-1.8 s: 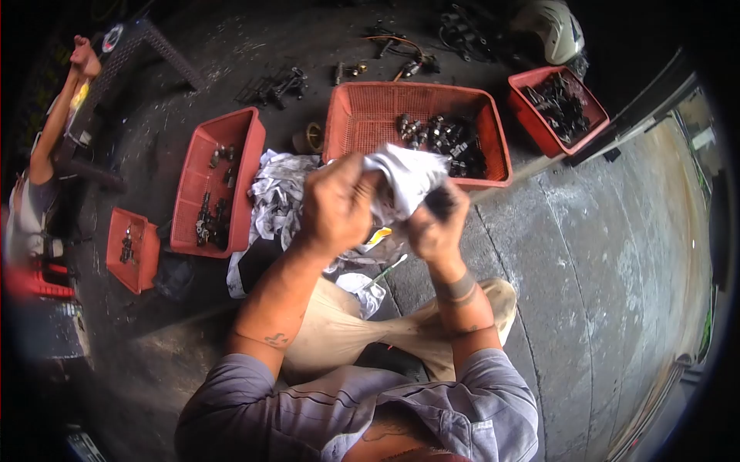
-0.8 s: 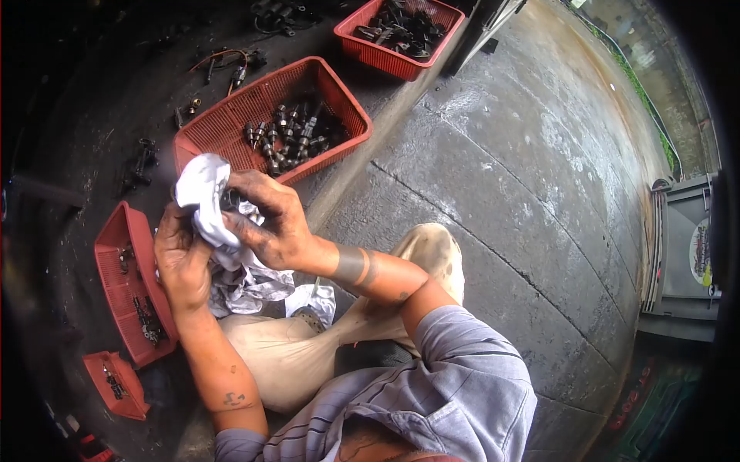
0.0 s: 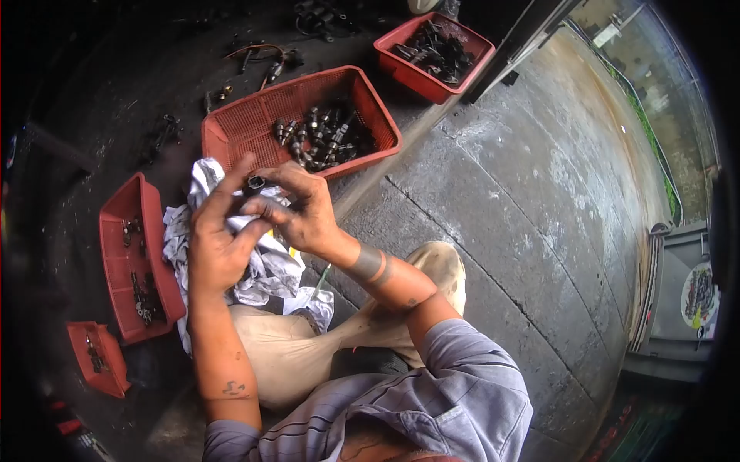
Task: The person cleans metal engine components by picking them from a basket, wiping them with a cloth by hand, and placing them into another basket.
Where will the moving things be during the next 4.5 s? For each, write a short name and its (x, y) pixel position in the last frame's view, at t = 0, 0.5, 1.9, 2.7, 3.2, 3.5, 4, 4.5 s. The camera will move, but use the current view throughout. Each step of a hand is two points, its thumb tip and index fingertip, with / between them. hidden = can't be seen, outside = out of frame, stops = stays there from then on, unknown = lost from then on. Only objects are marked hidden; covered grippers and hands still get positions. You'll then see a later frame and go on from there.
stained white cloth: (257, 254) (257, 254) (226, 198) (241, 215) (241, 210) (236, 207) (240, 240) (303, 215)
small metal engine sensor: (254, 188) (122, 212) hidden hidden hidden hidden hidden hidden
slim metal engine sensor: hidden hidden hidden (257, 214) (258, 201) (258, 232) hidden hidden
left hand: (265, 220)/(247, 161) (128, 214)/(114, 200) (209, 208)/(207, 188) (204, 195)/(213, 183) (225, 198)/(231, 179) (223, 210)/(219, 191) (227, 229)/(227, 203) (262, 215)/(266, 183)
right hand: (250, 207)/(255, 175) (343, 120)/(345, 118) (232, 190)/(223, 189) (251, 217)/(248, 204) (248, 205)/(248, 171) (255, 225)/(232, 188) (232, 235)/(220, 191) (250, 214)/(261, 189)

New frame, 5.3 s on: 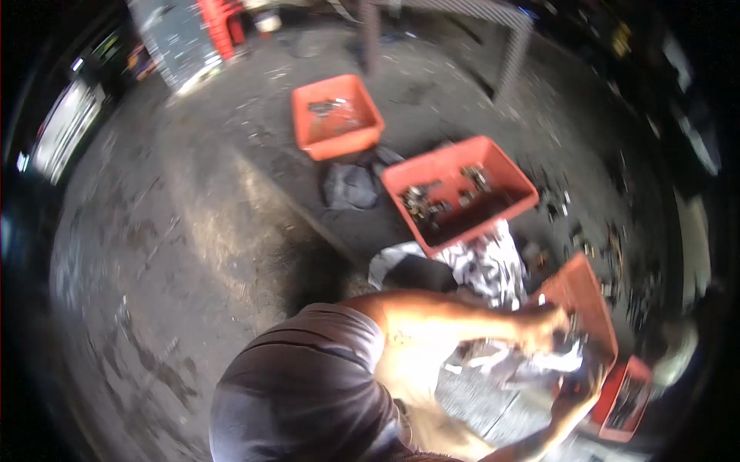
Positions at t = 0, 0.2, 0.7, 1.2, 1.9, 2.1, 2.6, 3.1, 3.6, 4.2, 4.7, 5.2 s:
stained white cloth: (526, 360) (548, 350) (523, 315) (503, 319) (489, 294) (489, 294) (489, 292) (501, 300) (503, 272) (537, 277) (565, 300) (565, 307)
slim metal engine sensor: hidden hidden (569, 347) (555, 358) (543, 228) (498, 165) hidden hidden hidden hidden hidden hidden
left hand: (541, 347)/(546, 349) (553, 337)/(565, 336) (572, 300)/(568, 310) (565, 310)/(559, 307) (540, 222)/(545, 216) (499, 162)/(498, 156) (481, 316)/(514, 296) (515, 267)/(534, 263) (488, 304)/(518, 288) (574, 231)/(581, 217) (579, 306)/(602, 293) (574, 318)/(574, 325)
right hand: (565, 365)/(583, 353) (585, 373)/(598, 353) (581, 369)/(603, 361) (542, 367)/(563, 355) (570, 315)/(585, 305) (582, 329)/(586, 321) (573, 331)/(581, 320) (578, 343)/(582, 339) (568, 341)/(574, 338) (605, 333)/(618, 332) (598, 326)/(614, 319) (592, 322)/(615, 322)

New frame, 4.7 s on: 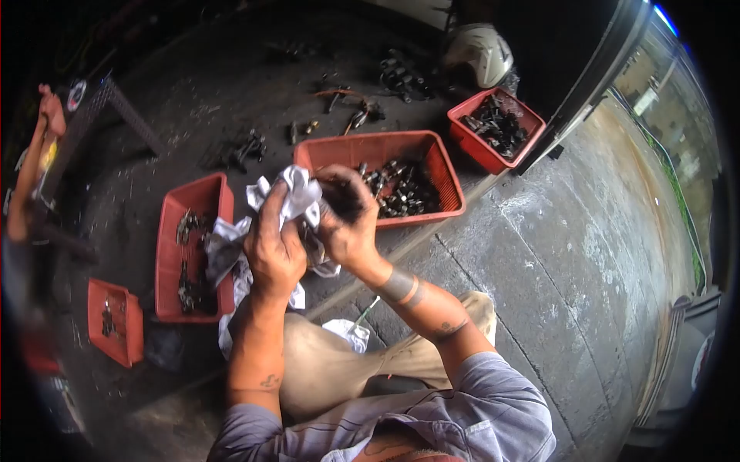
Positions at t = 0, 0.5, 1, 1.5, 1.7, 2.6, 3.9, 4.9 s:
stained white cloth: (283, 219) (285, 226) (283, 232) (284, 216) (313, 231) (276, 227) (227, 254) (283, 257)
metal sensor with black plug: (333, 199) (321, 197) (371, 164) (343, 191) (351, 222) (324, 240) (288, 264) hidden
left hand: (286, 211)/(280, 180) (287, 230)/(304, 225) (279, 236)/(282, 208) (289, 240)/(293, 207) (320, 237)/(309, 217) (285, 262)/(294, 213) (307, 348)/(302, 332) (258, 249)/(260, 232)
right hand: (316, 195)/(322, 167) (302, 207)/(323, 170) (386, 160)/(398, 146) (350, 197)/(358, 173) (321, 239)/(322, 219) (332, 246)/(324, 225) (294, 277)/(297, 268) (375, 172)/(383, 165)

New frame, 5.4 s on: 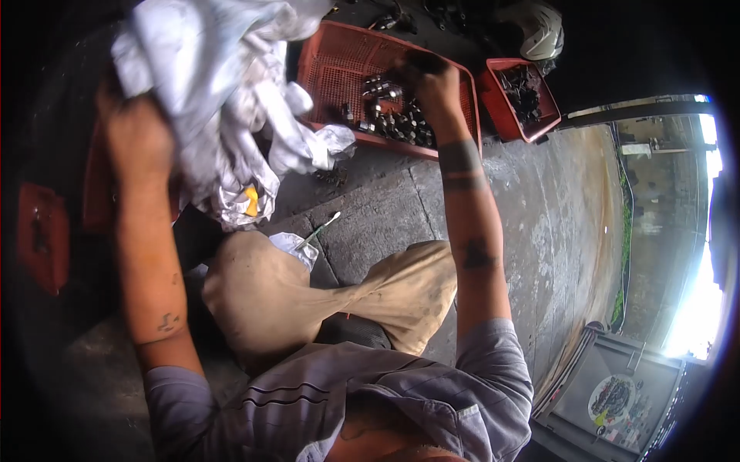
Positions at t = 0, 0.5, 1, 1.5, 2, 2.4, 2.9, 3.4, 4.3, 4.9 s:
stained white cloth: (225, 98) (316, 122) (300, 112) (289, 131) (298, 144) (304, 150) (297, 150) (308, 155) (331, 141) (324, 144)
dark metal engine sensor: (419, 64) (395, 101) (371, 94) (387, 98) (366, 143) (369, 143) (386, 134) (379, 148) hidden hidden
left hand: (153, 52)/(157, 32) (318, 92)/(327, 74) (320, 95)/(318, 73) (272, 64)/(284, 48) (322, 97)/(326, 78) (322, 111)/(335, 98) (306, 117)/(323, 93) (323, 114)/(340, 92) (317, 100)/(326, 89) (299, 115)/(309, 94)
right hand: (401, 58)/(407, 53) (373, 91)/(396, 63) (352, 94)/(351, 79) (376, 114)/(398, 82) (357, 152)/(372, 120) (356, 152)/(359, 135) (379, 140)/(380, 128) (373, 138)/(375, 120) (364, 147)/(371, 107) (359, 142)/(352, 119)

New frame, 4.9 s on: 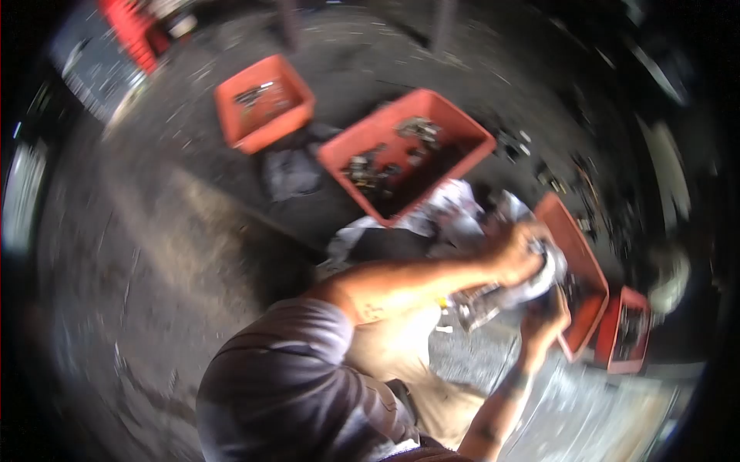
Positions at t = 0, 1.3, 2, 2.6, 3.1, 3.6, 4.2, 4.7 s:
stained white cloth: (509, 277) (464, 249) (468, 251) (474, 251) (510, 221) (543, 283) (517, 268) (527, 269)
left hand: (531, 252)/(543, 246) (438, 120)/(433, 108) (455, 259)/(485, 239) (462, 210)/(478, 200) (520, 193)/(538, 181) (572, 265)/(577, 267) (546, 233)/(543, 238) (547, 289)/(547, 298)
right hand: (542, 291)/(548, 276) (563, 278)/(574, 260) (562, 291)/(571, 286) (565, 315)/(566, 310) (594, 307)/(598, 304) (570, 294)/(576, 283) (547, 289)/(558, 278) (553, 286)/(566, 277)

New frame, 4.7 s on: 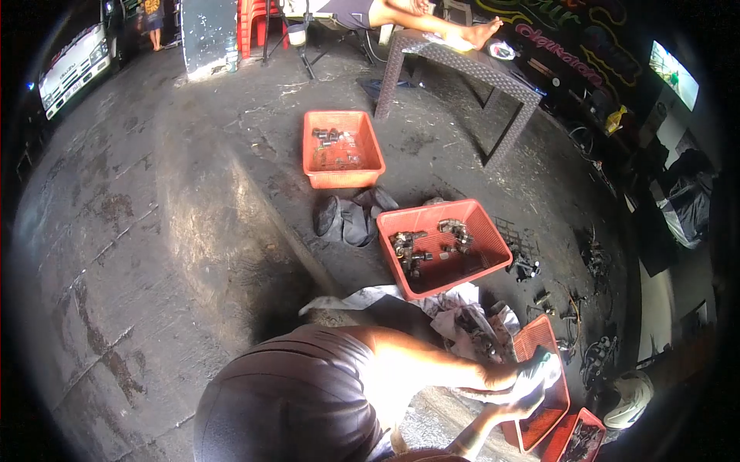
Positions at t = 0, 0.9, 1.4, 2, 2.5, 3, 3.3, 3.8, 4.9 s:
stained white cloth: (509, 364) (497, 360) (512, 379) (507, 376) (509, 368) (507, 366) (493, 353) (489, 343) (489, 343)
metal sensor with hex collar: hidden hidden (530, 401) (524, 385) (529, 384) (533, 382) (545, 375) (528, 358) (574, 367)
left hand: (522, 382)/(520, 390) (529, 373)/(523, 380) (509, 397)/(542, 376) (533, 374)/(535, 371) (535, 356)/(533, 358) (530, 342)/(535, 343) (516, 355)/(536, 327) (529, 359)/(538, 354) (537, 311)/(585, 368)
right hand: (528, 380)/(540, 375) (501, 387)/(530, 377) (529, 397)/(540, 390) (528, 381)/(530, 379) (531, 379)/(527, 383) (548, 379)/(535, 379) (554, 382)/(543, 383) (536, 361)/(527, 363) (516, 378)/(521, 379)

